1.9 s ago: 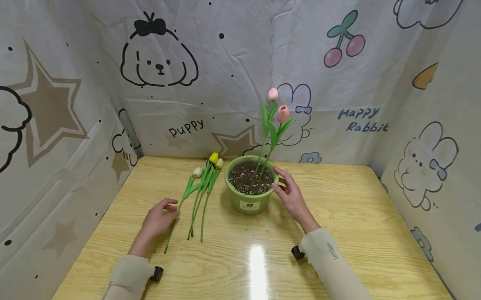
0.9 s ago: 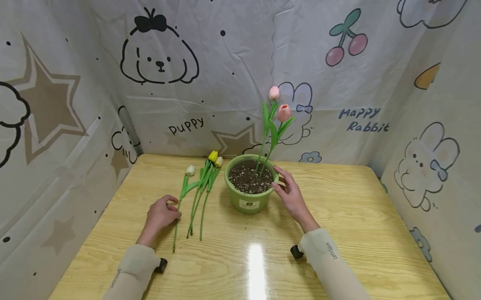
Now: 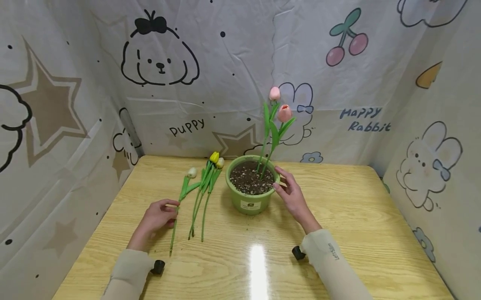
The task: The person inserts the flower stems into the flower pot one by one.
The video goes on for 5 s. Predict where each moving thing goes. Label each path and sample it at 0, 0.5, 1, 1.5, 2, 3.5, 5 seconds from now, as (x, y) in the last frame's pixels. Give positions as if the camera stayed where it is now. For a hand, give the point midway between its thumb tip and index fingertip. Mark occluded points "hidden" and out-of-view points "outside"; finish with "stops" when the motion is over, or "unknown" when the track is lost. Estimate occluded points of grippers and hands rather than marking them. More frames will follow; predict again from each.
white artificial tulip: (181, 198) (176, 190) (176, 184) (179, 178) (187, 167) (226, 120) (247, 118)
left hand: (180, 207) (176, 200) (177, 195) (182, 190) (190, 182) (229, 141) (245, 138)

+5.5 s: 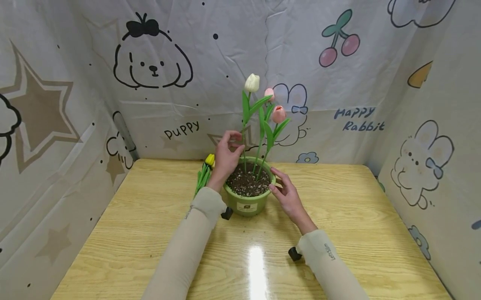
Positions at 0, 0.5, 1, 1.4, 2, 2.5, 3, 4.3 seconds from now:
white artificial tulip: (245, 122) (246, 125) (249, 126) (249, 129) (248, 130) (254, 134) (246, 130) (250, 136)
left hand: (243, 141) (244, 143) (246, 144) (246, 146) (246, 149) (248, 153) (244, 149) (245, 155)

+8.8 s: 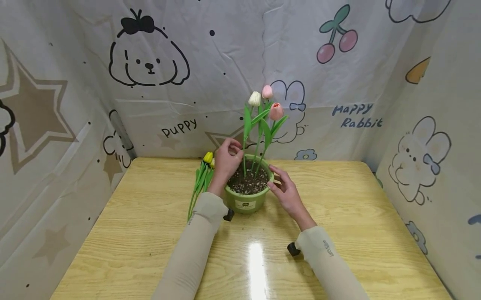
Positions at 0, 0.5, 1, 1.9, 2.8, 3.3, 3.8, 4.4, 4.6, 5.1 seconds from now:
yellow artificial tulip: (198, 184) (198, 184) (198, 184) (198, 184) (196, 187) (192, 189) (188, 186) (190, 173) (190, 169) (195, 159)
left hand: (241, 149) (221, 144) (198, 154) (191, 187) (195, 197) (193, 198) (189, 195) (192, 182) (193, 178) (199, 171)

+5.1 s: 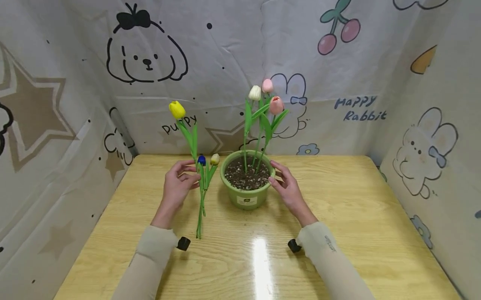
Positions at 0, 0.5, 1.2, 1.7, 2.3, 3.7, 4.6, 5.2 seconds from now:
yellow artificial tulip: (195, 156) (201, 145) (210, 127) (216, 123) (219, 125) (228, 127) (232, 126) (234, 128)
left hand: (199, 168) (207, 159) (218, 143) (223, 137) (225, 135) (232, 139) (233, 141) (235, 145)

